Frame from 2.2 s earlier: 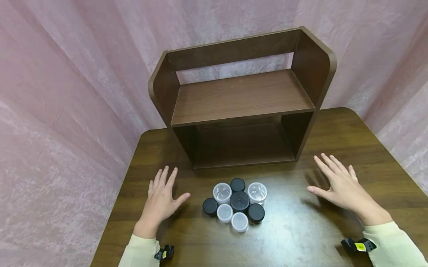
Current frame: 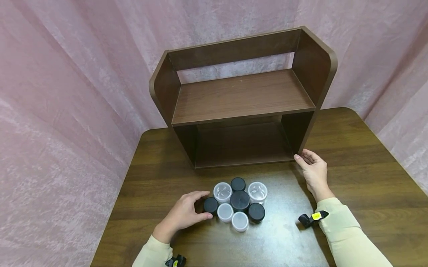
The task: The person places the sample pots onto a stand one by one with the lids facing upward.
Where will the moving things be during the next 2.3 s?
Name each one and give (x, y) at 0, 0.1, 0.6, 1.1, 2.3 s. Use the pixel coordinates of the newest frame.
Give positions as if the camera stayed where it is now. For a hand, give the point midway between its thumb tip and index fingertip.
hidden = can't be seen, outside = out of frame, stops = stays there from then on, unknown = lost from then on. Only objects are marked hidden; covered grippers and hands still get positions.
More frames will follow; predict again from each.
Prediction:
small black sample pot: (211, 207) (211, 207) (211, 206) (207, 200) (254, 115)
left hand: (210, 203) (210, 205) (209, 206) (205, 200) (251, 114)

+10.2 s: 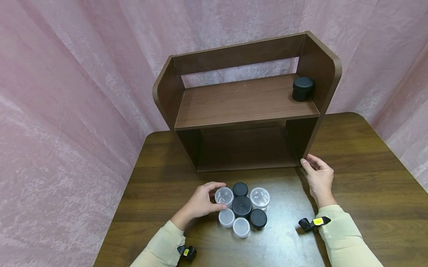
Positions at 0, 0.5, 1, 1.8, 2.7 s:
large clear sample pot: (224, 198) (224, 196) (223, 193) (229, 173) (264, 119)
left hand: (224, 195) (223, 193) (222, 189) (229, 169) (261, 112)

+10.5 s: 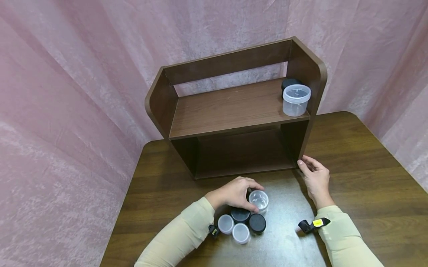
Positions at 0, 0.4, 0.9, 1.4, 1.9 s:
large clear sample pot: (258, 202) (259, 195) (257, 175) (250, 143) (253, 113)
left hand: (259, 199) (258, 192) (257, 170) (252, 137) (250, 105)

